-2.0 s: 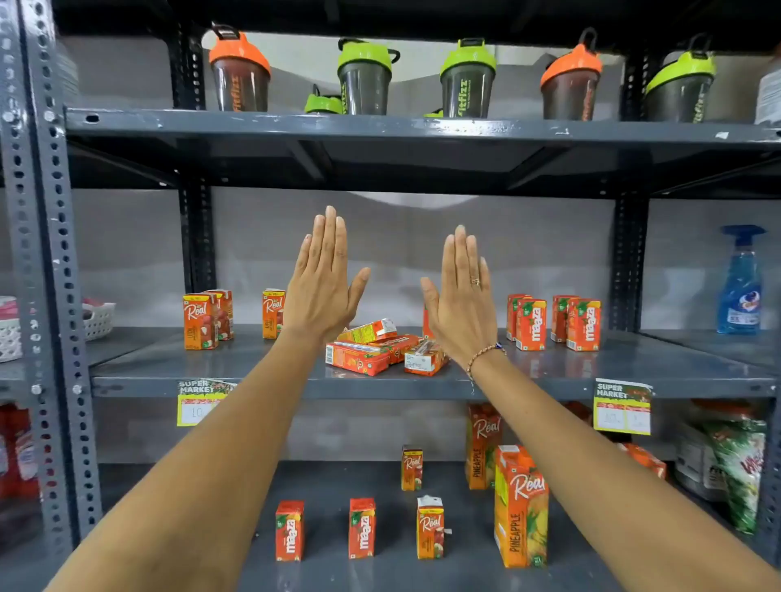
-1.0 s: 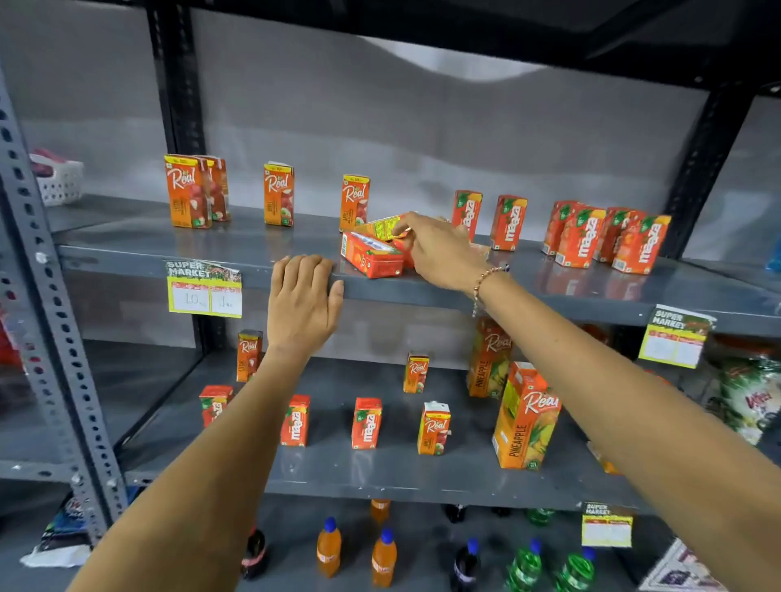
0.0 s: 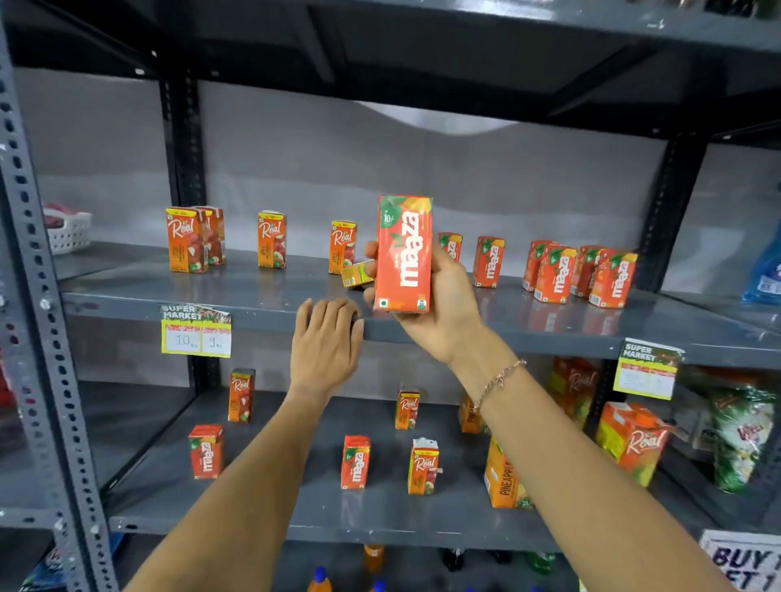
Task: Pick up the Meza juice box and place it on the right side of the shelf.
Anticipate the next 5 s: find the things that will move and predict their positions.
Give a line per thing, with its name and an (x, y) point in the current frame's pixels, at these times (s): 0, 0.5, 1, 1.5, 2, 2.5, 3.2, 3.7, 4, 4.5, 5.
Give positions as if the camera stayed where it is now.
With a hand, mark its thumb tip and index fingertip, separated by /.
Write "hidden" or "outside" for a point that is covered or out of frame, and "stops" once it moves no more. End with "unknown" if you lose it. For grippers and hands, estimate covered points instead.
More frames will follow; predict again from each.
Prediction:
red Maaza juice box: (404, 254) (418, 263) (499, 258) (494, 271) stops
red Maaza juice box: (410, 288) (410, 288) (410, 288) (410, 288) (410, 288) (386, 283) (313, 272) (314, 301) (325, 274) (355, 285) (314, 281)
left hand: (356, 318)/(347, 313) (354, 321)/(347, 315) (354, 321)/(346, 315) (356, 318)/(345, 313) (325, 319)/(311, 314) (322, 320)/(311, 312) (304, 319)/(287, 310) (303, 320)/(286, 312) (301, 312)/(291, 316) (311, 317)/(303, 315) (307, 314)/(302, 314)
right hand: (426, 233)/(382, 237) (440, 225)/(408, 240) (494, 262)/(508, 252) (489, 277)/(502, 268) (434, 279)/(421, 261) (421, 291)/(409, 269) (321, 280)/(358, 253) (331, 300)/(346, 294) (330, 266)/(329, 268) (410, 255)/(366, 260) (321, 266)/(323, 255)

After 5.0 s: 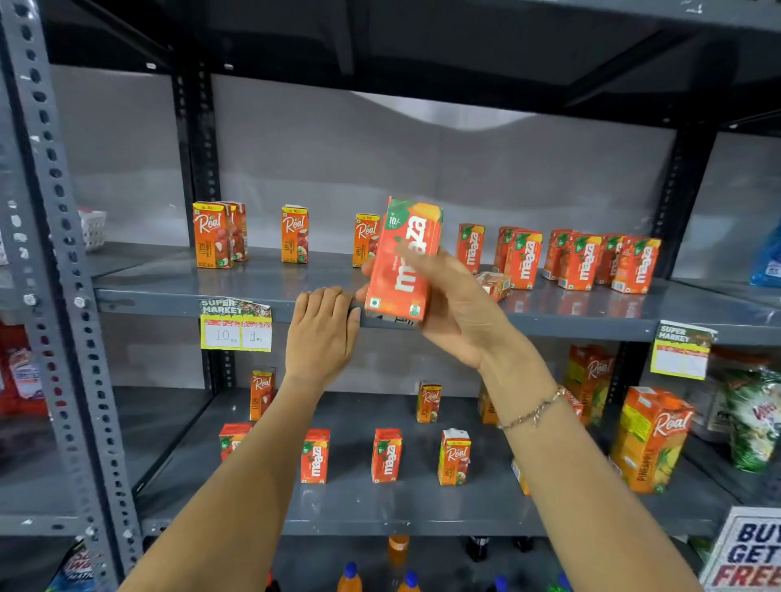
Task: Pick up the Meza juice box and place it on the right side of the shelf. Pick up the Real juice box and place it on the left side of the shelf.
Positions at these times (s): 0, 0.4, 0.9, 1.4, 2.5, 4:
red Maaza juice box: (404, 261) (467, 224) (472, 255) stops
orange Real litchi juice box: (406, 268) (406, 268) (406, 268) (406, 268) (404, 274) (406, 237)
left hand: (350, 304)/(340, 306) (351, 309)/(341, 303) (354, 304)/(342, 300) (352, 305)/(342, 307) (469, 268)/(473, 258) (423, 240)/(433, 225)
right hand: (393, 250)/(381, 242) (453, 227)/(460, 216) (466, 260)/(475, 252) (536, 251)/(522, 266) (521, 319)/(519, 309) (465, 308)/(468, 306)

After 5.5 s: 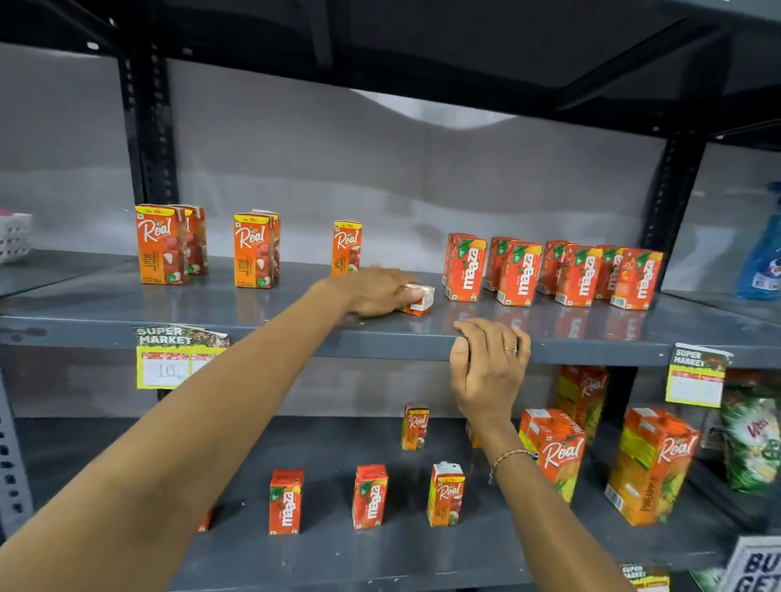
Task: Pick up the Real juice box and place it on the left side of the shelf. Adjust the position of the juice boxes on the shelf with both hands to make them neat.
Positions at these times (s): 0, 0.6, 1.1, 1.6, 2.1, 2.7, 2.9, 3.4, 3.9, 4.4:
orange Real litchi juice box: (412, 298) (380, 280) (357, 244) (349, 260) (355, 258) (353, 255) (352, 255) (352, 255) (348, 256) (343, 253)
left hand: (422, 293)/(418, 278) (365, 239)/(424, 271) (381, 244)/(363, 235) (352, 264)/(336, 242) (278, 271)/(222, 247) (272, 269)/(241, 250) (272, 268)/(240, 250) (275, 268)/(244, 249) (278, 266)/(227, 246) (379, 273)/(326, 247)
right hand: (466, 333)/(464, 324) (465, 331)/(464, 324) (465, 333)/(462, 326) (465, 325)/(461, 331) (315, 274)/(365, 258) (323, 279)/(361, 254) (323, 279)/(360, 253) (324, 278)/(361, 255) (329, 278)/(368, 259) (451, 281)/(488, 267)

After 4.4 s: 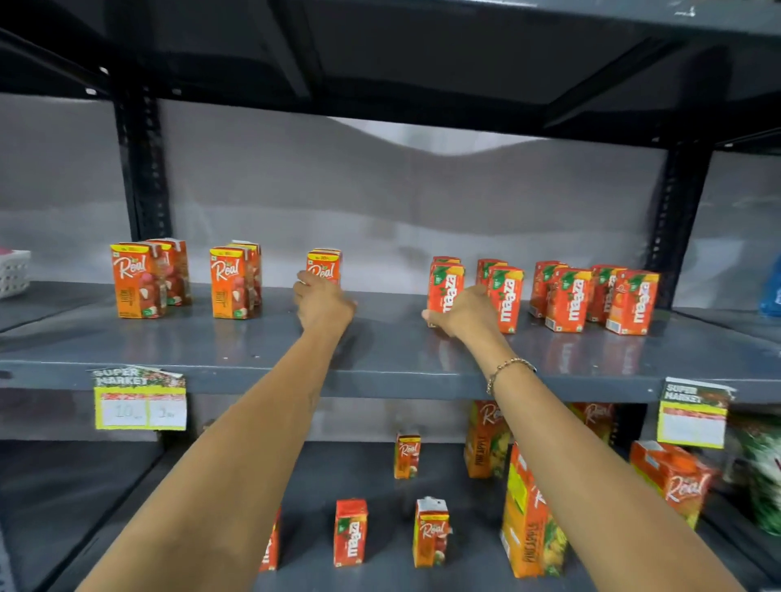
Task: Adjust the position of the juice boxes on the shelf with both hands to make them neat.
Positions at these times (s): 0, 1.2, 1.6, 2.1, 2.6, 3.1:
left hand: (354, 302)/(302, 276) (464, 310)/(433, 287) (465, 311)/(437, 290) (450, 296)/(412, 275) (359, 304)/(309, 288) (347, 301)/(309, 286)
right hand: (425, 310)/(466, 294) (484, 317)/(512, 302) (485, 315)/(514, 298) (491, 327)/(515, 311) (426, 309)/(464, 288) (433, 309)/(465, 288)

